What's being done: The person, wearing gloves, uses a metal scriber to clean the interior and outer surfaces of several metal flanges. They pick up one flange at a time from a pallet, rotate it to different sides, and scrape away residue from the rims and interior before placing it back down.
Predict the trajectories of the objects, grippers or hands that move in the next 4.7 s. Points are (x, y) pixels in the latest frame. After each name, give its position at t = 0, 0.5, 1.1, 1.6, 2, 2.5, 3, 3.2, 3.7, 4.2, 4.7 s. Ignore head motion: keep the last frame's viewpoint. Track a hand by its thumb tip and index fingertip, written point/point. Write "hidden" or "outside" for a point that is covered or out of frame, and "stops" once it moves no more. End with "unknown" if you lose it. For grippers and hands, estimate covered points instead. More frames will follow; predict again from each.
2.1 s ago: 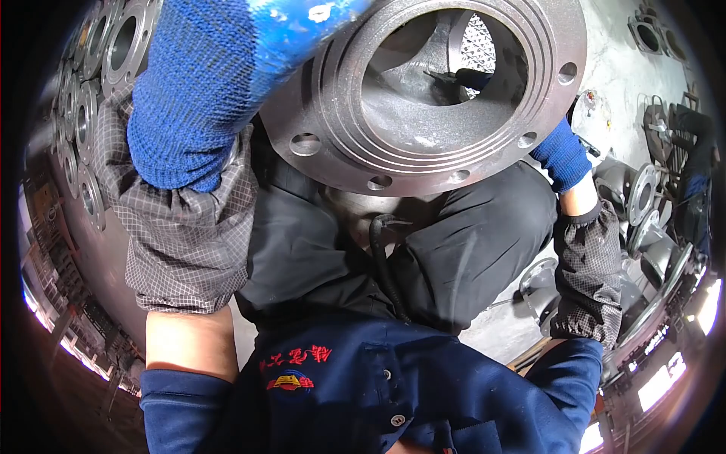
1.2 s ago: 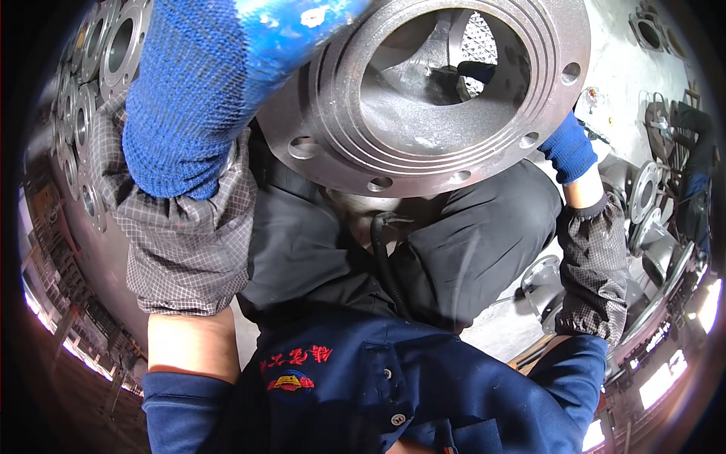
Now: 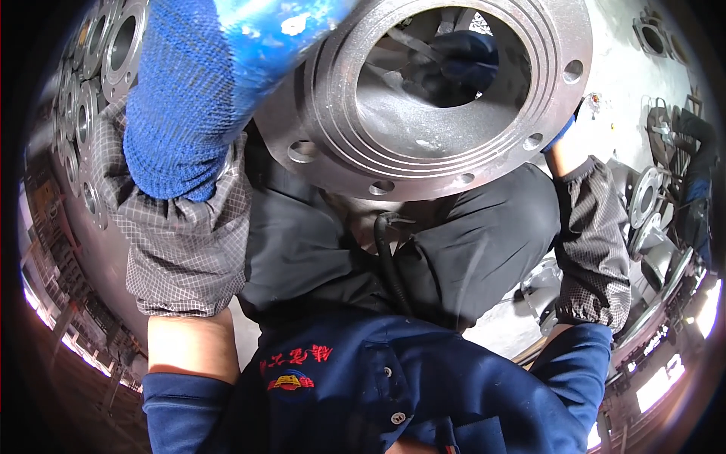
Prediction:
grey flanged metal valve casting: (429, 87) (426, 59) (375, 73) (333, 80) (321, 51) (367, 18) (340, 5) (321, 4) (284, 34) (361, 103) (396, 101)
long flat metal scraper: (417, 48) (463, 56) (551, 86) (508, 97) (492, 69) (475, 55) (448, 64) (440, 65) (404, 100) (525, 167) (508, 211)
left hand: outside outside outside outside (320, 102)/outside (343, 48)/outside (257, 0)/outside outside (170, 71)/(165, 24) (268, 124)/(235, 38) (312, 120)/(262, 16)
right hand: (495, 114)/(495, 89) (518, 73)/(519, 60) (560, 34)/(544, 4) (503, 19)/outside outside (470, 44)/(467, 43) (472, 11)/(459, 7) (455, 9)/(438, 4) (432, 22)/(406, 14) (568, 133)/(550, 103) (491, 242)/(515, 204)

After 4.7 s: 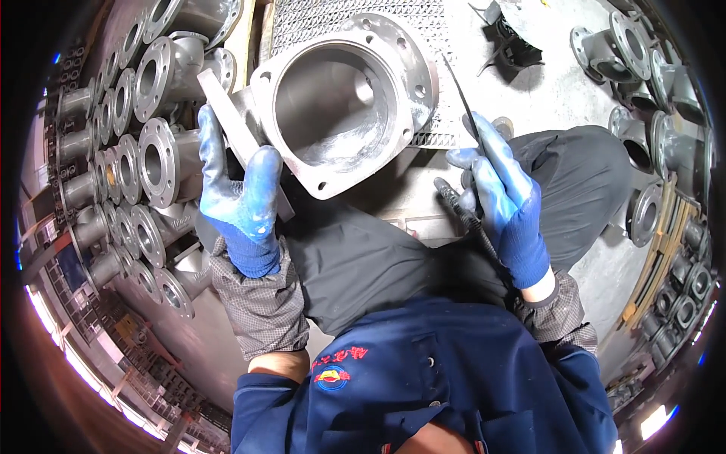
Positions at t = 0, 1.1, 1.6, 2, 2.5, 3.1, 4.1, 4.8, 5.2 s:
long flat metal scraper: (474, 131) (435, 103) (436, 101) (441, 100) (363, 7) (446, 116) (416, 114) (417, 116) (449, 50)
left hand: (269, 152)/(218, 115) (276, 169)/(215, 133) (275, 169)/(216, 134) (277, 168)/(215, 132) (274, 163)/(215, 129) (263, 153)/(214, 125) stops
right hand: (479, 166)/(477, 121) (452, 126)/(444, 110) (448, 117)/(435, 91) (451, 107)/(435, 84) (387, 36)/(372, 19) (449, 131)/(438, 107) (430, 144)/(425, 105) (424, 141)/(418, 109) (418, 66)/(461, 25)

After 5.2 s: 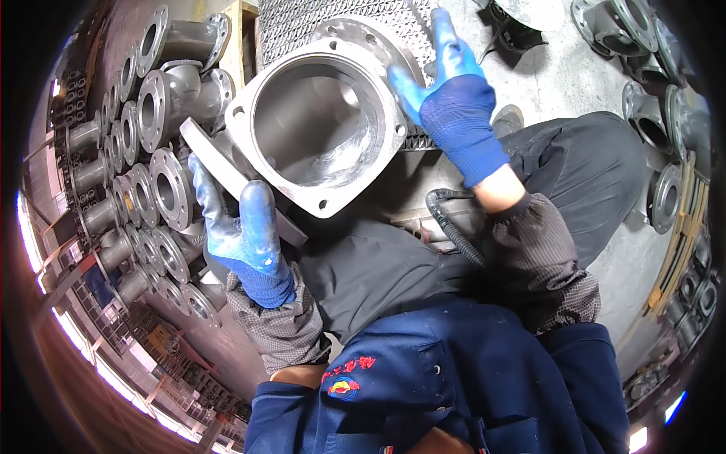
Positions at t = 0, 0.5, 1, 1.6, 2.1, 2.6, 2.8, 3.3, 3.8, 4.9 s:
grey flanged metal valve casting: (309, 127) (304, 124) (306, 110) (276, 127) (293, 108) (299, 143) (294, 151) (293, 148) (312, 111) (295, 123)
long flat metal scraper: (431, 45) (408, 27) (459, 109) (398, 54) (402, 42) (404, 52) (386, 57) (383, 52) (431, 41) (445, 168)
pneumatic die grinder with ribbed hose: (440, 196) (440, 196) (440, 196) (440, 196) (440, 196) (440, 196) (440, 196) (440, 196) (440, 196) (459, 189)
left hand: (251, 184)/(204, 159) (256, 174)/(205, 154) (233, 148)/(221, 129) (196, 169)/(202, 143) (222, 162)/(210, 144) (205, 181)/(232, 158) (205, 185)/(227, 158) (205, 189)/(222, 164) (225, 166)/(198, 144) (292, 151)/(200, 128)
right hand: (402, 68)/(441, 16) (376, 53)/(423, 5) (425, 46)/(426, 39) (393, 74)/(381, 49) (389, 39)/(371, 43) (379, 58)/(374, 55) (358, 59)/(354, 57) (357, 78)/(345, 55) (397, 43)/(388, 14) (442, 173)/(459, 181)

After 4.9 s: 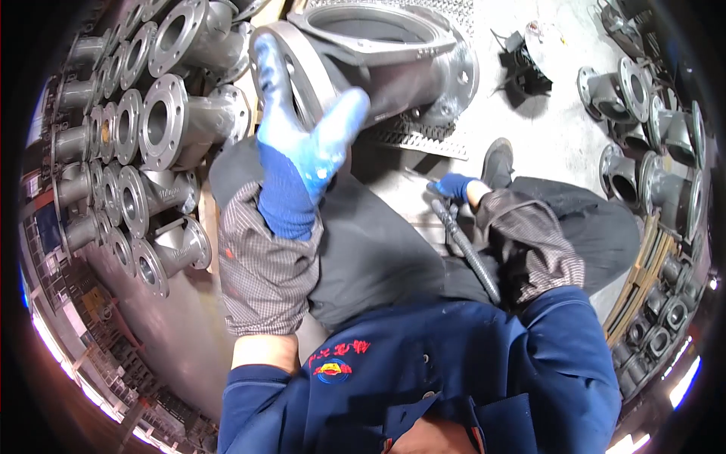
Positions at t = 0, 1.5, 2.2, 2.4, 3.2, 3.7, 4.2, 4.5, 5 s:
grey flanged metal valve casting: (374, 74) (391, 84) (431, 91) (393, 73) (384, 68) (385, 58) (346, 36) (326, 59) (345, 101)
long flat metal scraper: (431, 182) hidden (392, 158) (520, 137) (495, 100) (520, 71) (459, 49) (447, 50) (442, 61)
pneumatic die grinder with ribbed hose: (440, 204) (350, 159) (342, 170) (491, 128) (477, 107) (504, 83) (447, 68) (437, 78) (452, 91)
left hand: (359, 98)/(273, 40) (337, 124)/(330, 65) (341, 181)/(337, 79) (352, 114)/(303, 57) (362, 115)/(306, 52) (340, 81)/(308, 37) (288, 54)/(288, 29) (253, 85)/(246, 56) (268, 88)/(257, 57)
right hand: (428, 185)/(441, 197) (382, 167)/(359, 158) (370, 209)/(338, 228) (499, 143)/(469, 135) (480, 108)/(463, 119) (502, 63)/(490, 63) (444, 50)/(427, 58) (435, 50)/(420, 62) (441, 83)/(429, 61)

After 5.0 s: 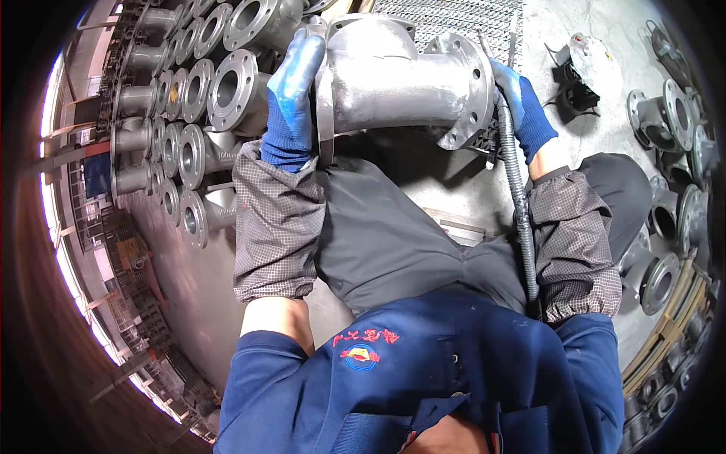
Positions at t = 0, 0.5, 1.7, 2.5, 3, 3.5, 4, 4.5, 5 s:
grey flanged metal valve casting: (397, 86) (417, 75) (415, 62) (408, 60) (411, 31) (389, 64) (372, 70) (380, 68) (409, 62)
long flat metal scraper: (490, 62) (532, 68) hidden (562, 99) (505, 79) (515, 74) (541, 106) (531, 126) (589, 95)
pneumatic die grinder with ribbed hose: (498, 91) (514, 78) (404, 95) (540, 90) (484, 90) (495, 84) (513, 119) (503, 141) (562, 89)
left hand: (330, 66)/(322, 37) (395, 122)/(356, 41) (371, 81)/(340, 24) (367, 56)/(326, 9) (370, 43)/outside (335, 45)/(312, 6) (307, 55)/(302, 25) (306, 56)/(312, 40) (364, 52)/(350, 12)
right hand: (488, 83)/(479, 61) (513, 69)/(505, 70) (408, 129)/(404, 107) (536, 84)/(524, 81) (486, 80)/(478, 70) (497, 77)/(489, 76) (529, 117)/(513, 107) (519, 143)/(501, 136) (569, 92)/(556, 86)

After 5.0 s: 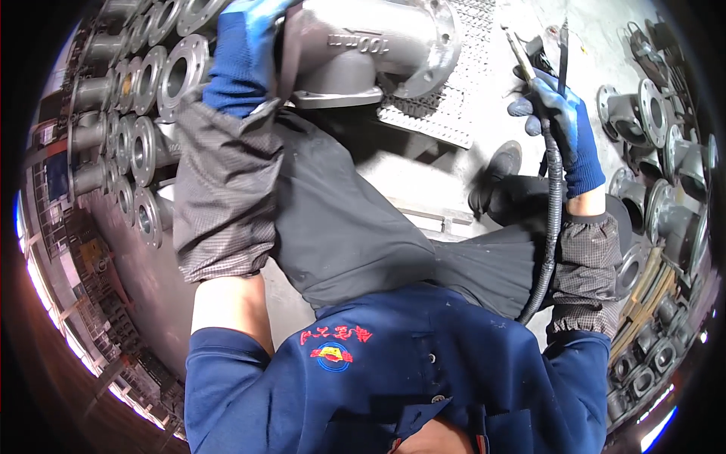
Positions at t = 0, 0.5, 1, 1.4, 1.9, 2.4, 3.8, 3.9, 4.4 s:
grey flanged metal valve casting: (365, 43) (365, 27) (372, 44) (397, 59) (431, 39) (450, 33) (433, 55) (415, 49) (339, 63)
long flat metal scraper: (561, 85) (568, 72) (573, 70) (587, 64) (606, 97) (563, 131) outside outside outside
pneumatic die grinder with ribbed hose: (531, 77) (530, 57) (541, 45) (550, 39) (576, 65) (494, 66) (452, 157) stops
left hand: (316, 31)/outside (359, 29)/outside (387, 24)/outside (371, 28)/outside (457, 113)/(510, 79) (528, 81)/(556, 105) (342, 4)/(367, 1) outside (266, 48)/(264, 27)
right hand: (540, 80)/(525, 73) (545, 79)/(524, 66) (564, 66)/(530, 45) (557, 61)/(529, 42) (596, 79)/(571, 50) (540, 147)/(496, 169) (501, 16)/outside (488, 5)/outside outside

